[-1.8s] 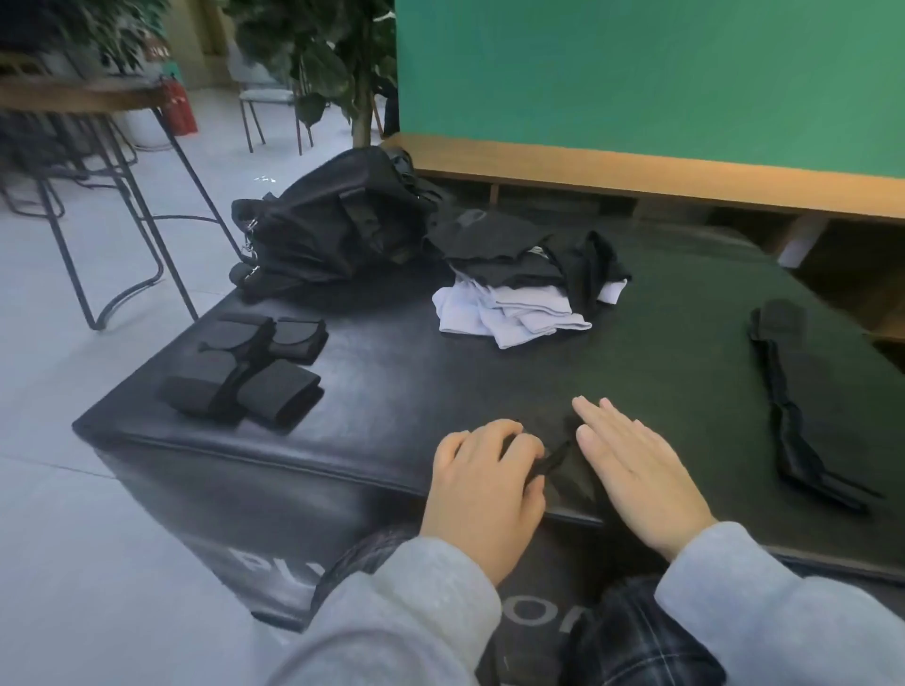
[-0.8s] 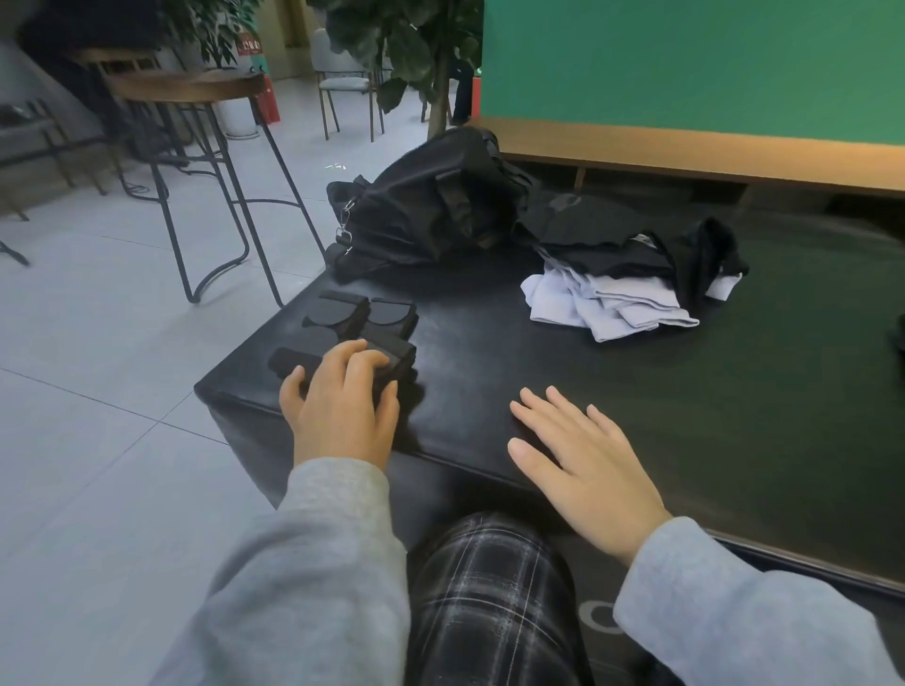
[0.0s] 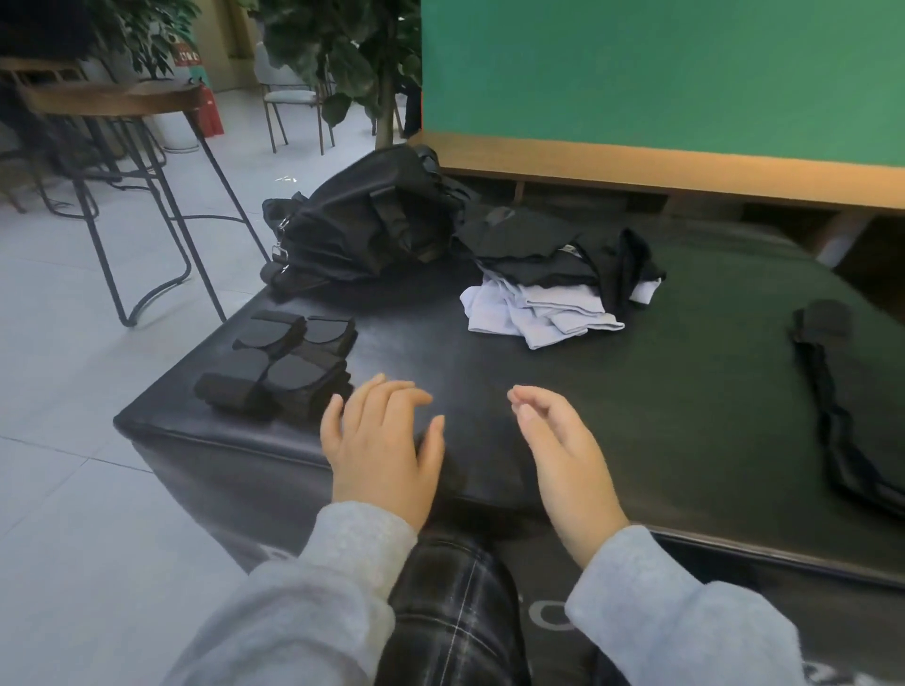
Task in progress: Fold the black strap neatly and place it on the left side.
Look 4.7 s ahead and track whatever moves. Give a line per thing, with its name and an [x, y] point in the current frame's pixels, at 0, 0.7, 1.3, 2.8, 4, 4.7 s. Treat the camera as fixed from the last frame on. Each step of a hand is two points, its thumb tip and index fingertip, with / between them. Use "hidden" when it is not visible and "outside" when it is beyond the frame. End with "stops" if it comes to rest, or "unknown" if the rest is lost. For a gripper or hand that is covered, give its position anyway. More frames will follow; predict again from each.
black velcro strap: [853, 399] [853, 399] [877, 419] [707, 414] [674, 437] [670, 436]
left hand: [436, 417]/[428, 404] [608, 500]/[620, 490] [609, 506]/[619, 497] [623, 520]/[624, 459] [646, 519]/[621, 475] [627, 549]/[641, 501]
right hand: [515, 410]/[502, 390] [844, 476]/[868, 438] [867, 494]/[886, 509] [708, 472]/[696, 464] [682, 493]/[658, 477] [679, 497]/[662, 472]

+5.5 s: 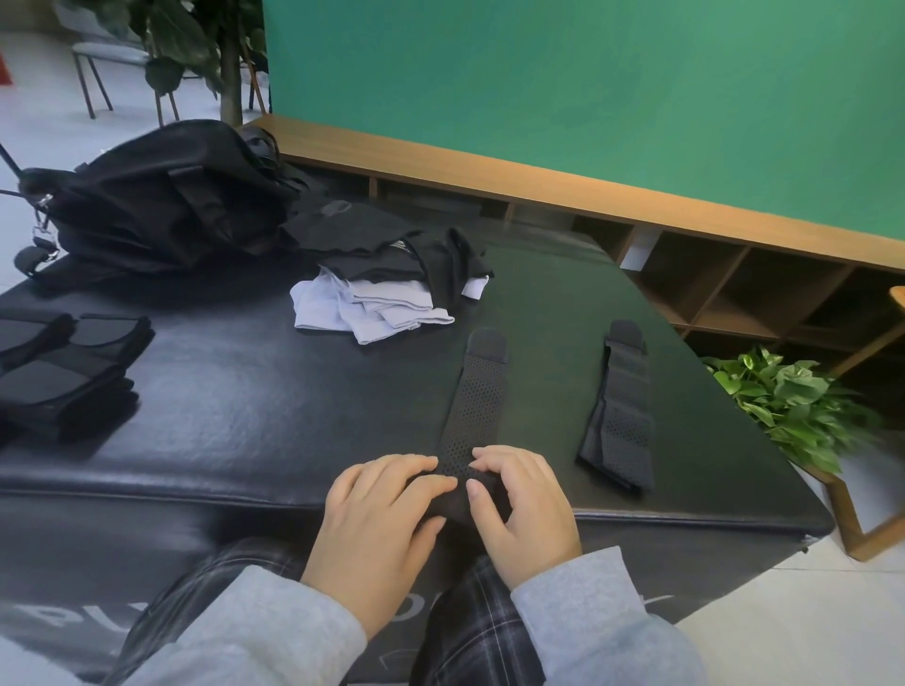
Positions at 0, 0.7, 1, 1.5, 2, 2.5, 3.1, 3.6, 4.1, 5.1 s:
black velcro strap: [474, 420] [462, 421] [450, 425] [444, 426] [440, 428] [445, 440] [445, 446] [450, 447] [434, 469] [109, 327]
left hand: [439, 534]/[451, 490] [428, 504]/[442, 479] [437, 486]/[437, 482] [435, 496]/[436, 470] [415, 494]/[429, 456] [423, 486]/[419, 481] [423, 502]/[432, 453] [454, 502]/[438, 471] [441, 506]/[433, 467] [135, 359]/[130, 330]
right hand: [472, 480]/[466, 467] [444, 498]/[447, 459] [459, 488]/[453, 481] [462, 489]/[472, 442] [471, 487]/[462, 452] [469, 482]/[475, 470] [452, 501]/[456, 452] [456, 409]/[454, 376] [467, 493]/[433, 464] [304, 441]/[272, 422]

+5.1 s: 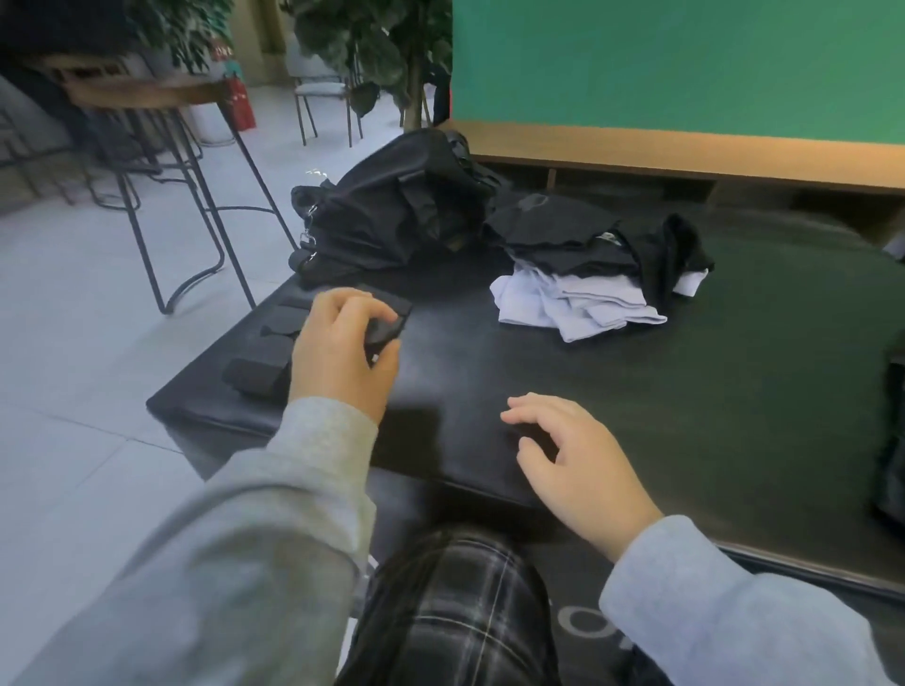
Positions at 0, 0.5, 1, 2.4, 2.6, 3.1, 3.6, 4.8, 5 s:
black velcro strap: [895, 431] [895, 431] [895, 431] [734, 417] [704, 420] [674, 426] [652, 428] [647, 433] [640, 431]
black velcro strap: hidden hidden hidden outside outside [853, 455] outside outside outside
left hand: [388, 345]/[388, 319] [377, 313]/[367, 294] [633, 448]/[625, 428] [687, 540]/[682, 473] [701, 534]/[698, 462] [671, 511]/[690, 506] [636, 493]/[634, 497] [664, 519]/[657, 474] [654, 509]/[656, 477]
right hand: [523, 437]/[494, 414] [523, 441]/[494, 418] [710, 437]/[687, 408] [769, 508]/[750, 478] [747, 517]/[717, 492] [776, 498]/[760, 461] [842, 501]/[858, 458] [693, 526]/[679, 491] [715, 511]/[688, 503]

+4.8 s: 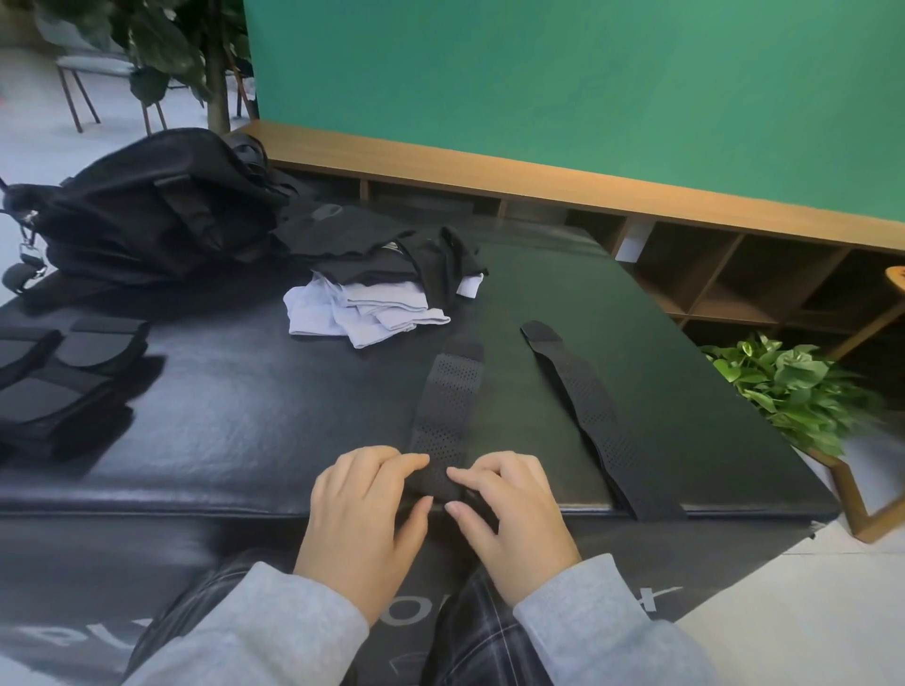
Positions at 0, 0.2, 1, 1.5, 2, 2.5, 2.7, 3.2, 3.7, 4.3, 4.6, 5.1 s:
black velcro strap: [445, 421] [439, 421] [435, 422] [435, 434] [427, 446] [449, 453] [451, 452] [441, 449] [415, 446] [254, 414] [177, 415] [149, 430]
left hand: [425, 498]/[421, 458] [416, 490]/[418, 462] [422, 485]/[418, 493] [436, 494]/[430, 456] [426, 495]/[425, 471] [419, 496]/[416, 487] [424, 495]/[422, 471] [426, 496]/[432, 457] [427, 490]/[403, 449] [264, 437]/[251, 401] [208, 480]/[188, 454] [184, 460]/[170, 457]
right hand: [450, 497]/[446, 469] [462, 481]/[451, 478] [468, 491]/[469, 483] [455, 498]/[452, 441] [455, 488]/[444, 470] [467, 488]/[494, 485] [468, 485]/[476, 474] [465, 483]/[459, 461] [436, 505]/[420, 475] [276, 503]/[272, 424] [212, 506]/[208, 429] [215, 497]/[210, 413]

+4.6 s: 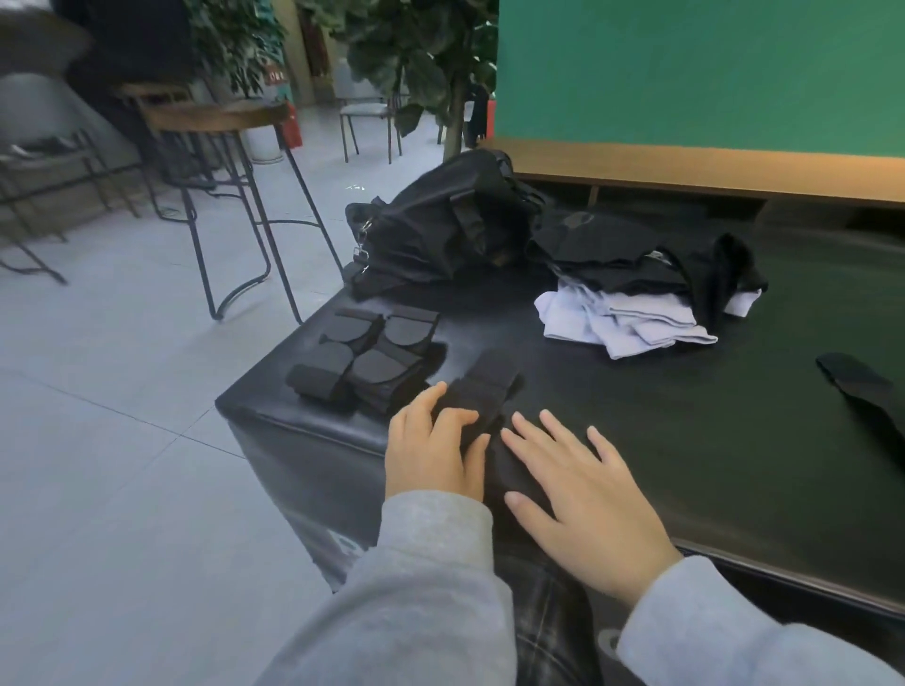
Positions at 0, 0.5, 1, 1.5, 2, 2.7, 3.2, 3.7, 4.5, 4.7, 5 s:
black velcro strap: [477, 397] [471, 408] [497, 410] [494, 396] [442, 386] [454, 396] stops
black velcro strap: [874, 393] [874, 393] [874, 393] [874, 393] [874, 393] [874, 393] [892, 475] [859, 500] stops
left hand: [482, 458]/[472, 432] [484, 438]/[467, 432] [517, 405]/[491, 392] [526, 413]/[513, 364] [444, 457]/[453, 424] [664, 515]/[677, 502] [697, 555]/[702, 511] [736, 571]/[724, 482] [712, 573]/[739, 538] [712, 579]/[740, 540] [708, 588]/[750, 541]
right hand: [516, 487]/[495, 415] [505, 477]/[504, 401] [512, 469]/[511, 402] [517, 466]/[529, 389] [522, 464]/[533, 391] outside [753, 533]/[784, 471] [781, 525]/[791, 473] [745, 561]/[746, 539] [737, 565]/[740, 538] [753, 560]/[741, 537]

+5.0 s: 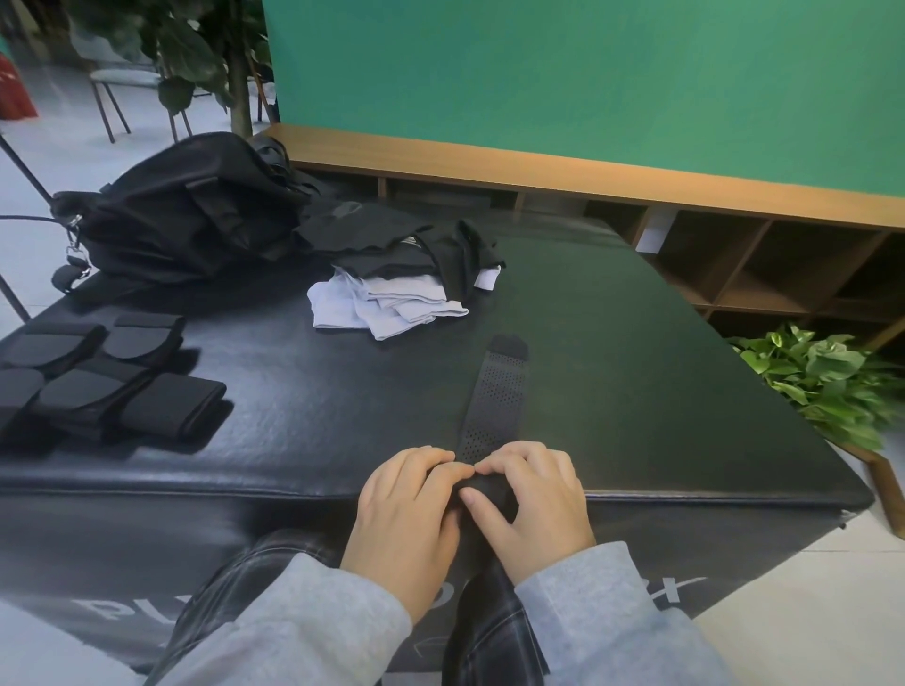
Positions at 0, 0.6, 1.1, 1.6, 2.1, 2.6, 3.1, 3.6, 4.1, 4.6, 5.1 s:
black velcro strap: [492, 421] [493, 422] [493, 421] [493, 421] [485, 421] [467, 435] [465, 436] [455, 447] [456, 444] [457, 449] [453, 458]
left hand: [455, 522]/[471, 474] [454, 522]/[469, 474] [453, 524]/[470, 475] [452, 525]/[470, 473] [455, 499]/[464, 472] [456, 483]/[449, 477] [444, 506]/[455, 460] [448, 477]/[451, 467] [448, 506]/[443, 454] [431, 491]/[443, 452] [445, 472]/[447, 452]
right hand: [465, 488]/[468, 472] [461, 493]/[467, 470] [459, 492]/[466, 470] [464, 491]/[468, 470] [470, 481]/[475, 483] [483, 471]/[500, 466] [466, 506]/[468, 447] [474, 483]/[496, 475] [466, 489]/[479, 422] [481, 480]/[475, 442] [469, 470]/[472, 474]

